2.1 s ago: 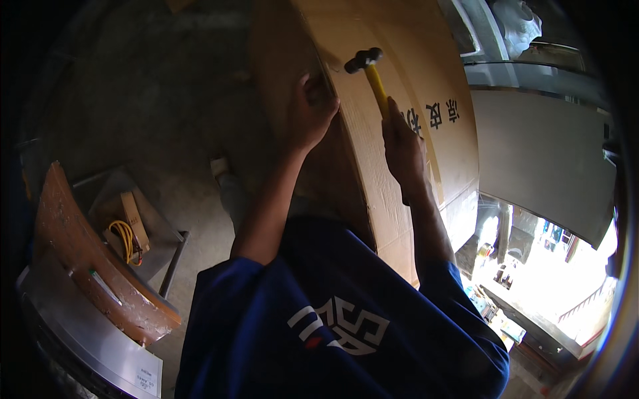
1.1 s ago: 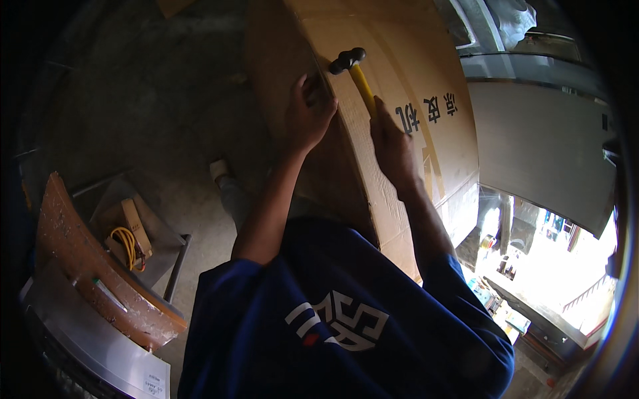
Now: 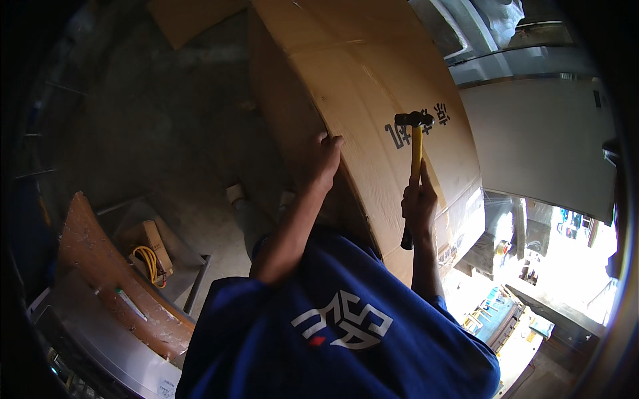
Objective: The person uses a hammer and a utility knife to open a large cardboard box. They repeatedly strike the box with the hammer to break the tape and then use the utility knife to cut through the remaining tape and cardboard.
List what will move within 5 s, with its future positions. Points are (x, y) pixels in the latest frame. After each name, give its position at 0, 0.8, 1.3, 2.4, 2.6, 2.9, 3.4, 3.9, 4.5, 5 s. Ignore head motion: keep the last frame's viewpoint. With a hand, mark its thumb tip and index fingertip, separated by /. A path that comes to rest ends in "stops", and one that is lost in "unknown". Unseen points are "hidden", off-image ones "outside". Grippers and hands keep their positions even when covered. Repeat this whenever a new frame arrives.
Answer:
yellow-handled hammer: (415, 168) (397, 170) (350, 191) (229, 77) (198, 85) (179, 65) (174, 54) (169, 66) (162, 83) (177, 59)
left hand: (340, 138)/(337, 136) (317, 135)/(326, 135) (287, 29)/(290, 29) (321, 3)/(309, 8) outside (403, 17)/(399, 22) (388, 14)/(381, 18) (374, 3)/(371, 9) (380, 6)/(372, 12) (383, 7)/(383, 10)
right hand: (413, 177)/(422, 163) (393, 181)/(406, 169) (336, 187)/(329, 196) (230, 66)/(220, 67) (203, 76)/(196, 74) (186, 61)/(181, 58) (181, 54)/(180, 47) (154, 75)/(154, 74) (164, 77)/(168, 78) (179, 58)/(185, 56)

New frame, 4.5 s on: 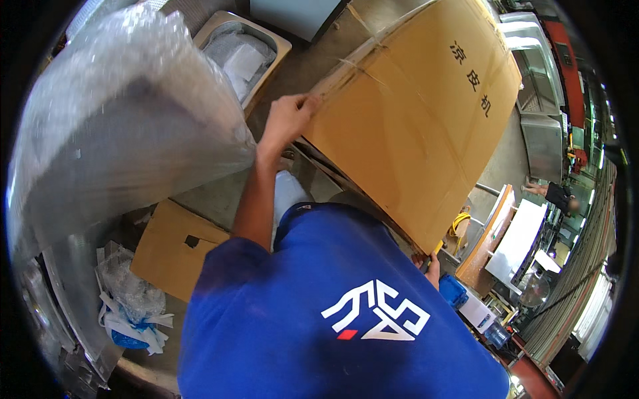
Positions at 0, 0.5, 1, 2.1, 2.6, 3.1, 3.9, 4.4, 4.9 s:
yellow-handled hammer: (437, 248) (416, 253) (371, 295) (372, 298) (416, 269) (459, 211) (497, 138) (495, 106) (501, 78)
left hand: (318, 97)/(311, 101) (300, 89)/(279, 85) (295, 90)/(279, 84) (435, 161)/(431, 132) (468, 148)/(470, 117) (485, 107)/(483, 84) (499, 67)/(494, 50) (496, 69)/(495, 54) (516, 84)/(513, 79)
right hand: (433, 250)/(425, 248) (416, 251)/(409, 248) (373, 290)/(368, 291) (373, 296)/(366, 290) (418, 270)/(412, 270) (462, 217)/(458, 218) (496, 136)/(493, 139) (498, 111)/(494, 114) (497, 78)/(496, 81)

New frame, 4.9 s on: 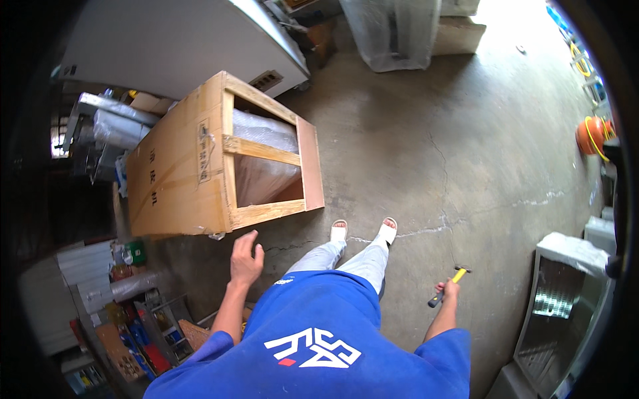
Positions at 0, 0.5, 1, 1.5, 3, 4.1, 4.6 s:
yellow-handled hammer: (453, 281) (413, 229) (299, 245) (254, 228) (135, 217) stops
cardboard sheet with a torn hole: (158, 227) (158, 227) (158, 227) (158, 227) (158, 227) (137, 204) (109, 215)
left hand: (258, 247)/(255, 234) (277, 308)/(275, 303) (258, 324)/(259, 323) (217, 303)/(221, 302) (153, 256)/(155, 255) (139, 231)/(140, 229) (112, 247)/(113, 245)
right hand: (448, 277)/(445, 280) (407, 231)/(408, 236) (303, 247)/(312, 246) (264, 238)/(267, 232) (139, 234)/(138, 231) (146, 262)/(151, 263) (144, 234)/(148, 235)

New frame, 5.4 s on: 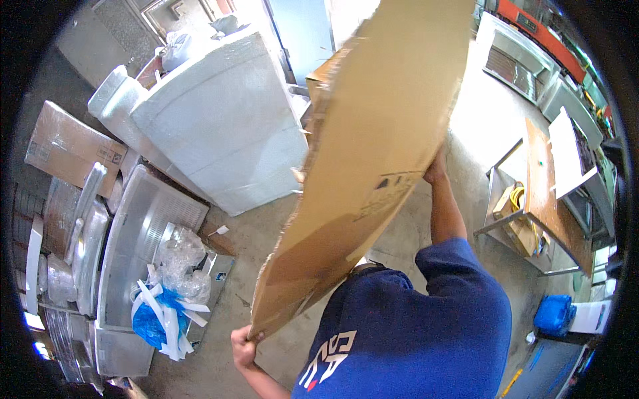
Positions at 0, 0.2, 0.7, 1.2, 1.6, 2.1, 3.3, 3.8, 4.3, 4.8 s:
cardboard sheet with a torn hole: (364, 160) (419, 134) (427, 93) (387, 95) (377, 115) (386, 83) (372, 94) (375, 113) (366, 91) (336, 73)
left hand: (263, 335)/(261, 331) (270, 286)/(270, 280) (308, 87)/(285, 66) (299, 71)/(301, 79) (302, 81)/(306, 89) (298, 55)/(301, 60) (300, 72)/(292, 61) (293, 73)/(281, 63) (295, 73)/(275, 62) (373, 157)/(367, 148)
right hand: (445, 139)/(423, 136) (491, 137)/(471, 132) (503, 148)/(494, 139) (455, 147)/(449, 149) (439, 158)/(433, 162) (451, 125)/(446, 137) (441, 128)/(435, 136) (402, 126)/(420, 133) (402, 122)/(419, 131) (388, 113)/(401, 123)

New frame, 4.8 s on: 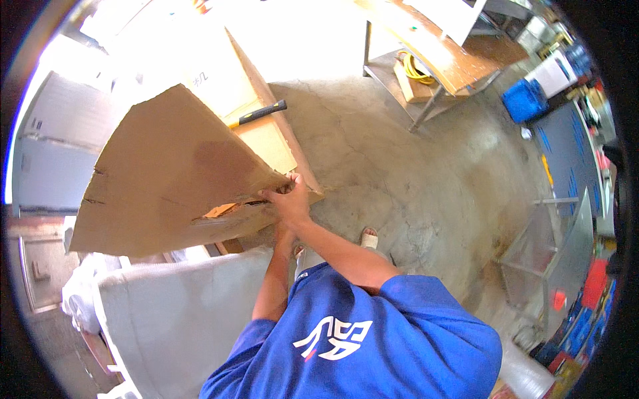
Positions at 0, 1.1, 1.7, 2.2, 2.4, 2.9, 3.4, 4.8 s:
cardboard sheet with a torn hole: (175, 185) (188, 266) (222, 246) hidden hidden hidden (196, 287) (250, 209)
small metal nails: hidden hidden hidden (394, 8) (394, 9) hidden hidden (296, 148)
left hand: (294, 218)/(277, 212) (304, 208)/(292, 209) (303, 210)/(293, 208) unknown
right hand: (262, 192)/(282, 179) (289, 124)/(291, 125) (395, 49)/(398, 55) (398, 10)/(400, 8) (398, 9)/(399, 8) (395, 8)/(396, 8) (351, 63)/(349, 65) (295, 140)/(289, 134)

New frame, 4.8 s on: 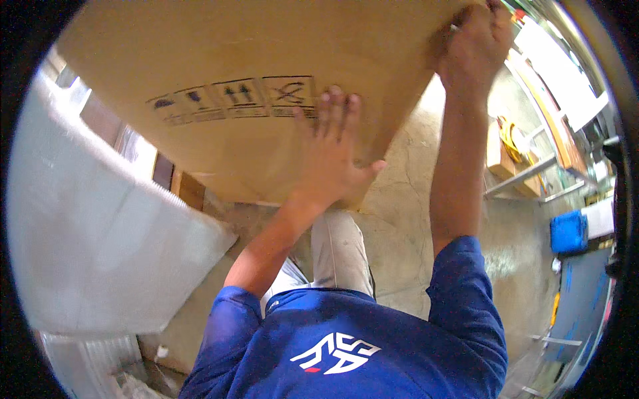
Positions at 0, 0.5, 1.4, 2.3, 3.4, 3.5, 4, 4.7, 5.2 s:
cardboard sheet with a torn hole: (270, 90) (270, 47) (241, 56) (254, 91) (260, 144) (256, 140) (250, 137) (254, 104) (237, 48)
small metal nails: (454, 28) (404, 143) hidden hidden hidden hidden (434, 132) hidden hidden
left hand: (376, 162)/(345, 96) (368, 151)/(333, 94) (132, 125)/(138, 128) (129, 117)/(136, 117) (115, 93)/(108, 109) (120, 97)/(111, 113) (121, 102)/(115, 115) (133, 114)/(139, 120) (123, 121)/(118, 130)
right hand: (475, 3)/outside (405, 144)/(401, 139) (382, 149)/(384, 144) (404, 145)/(401, 138) (451, 128)/(450, 121) (447, 131)/(446, 124) (433, 131)/(434, 126) (421, 132)/(423, 128) (396, 126)/(398, 120)

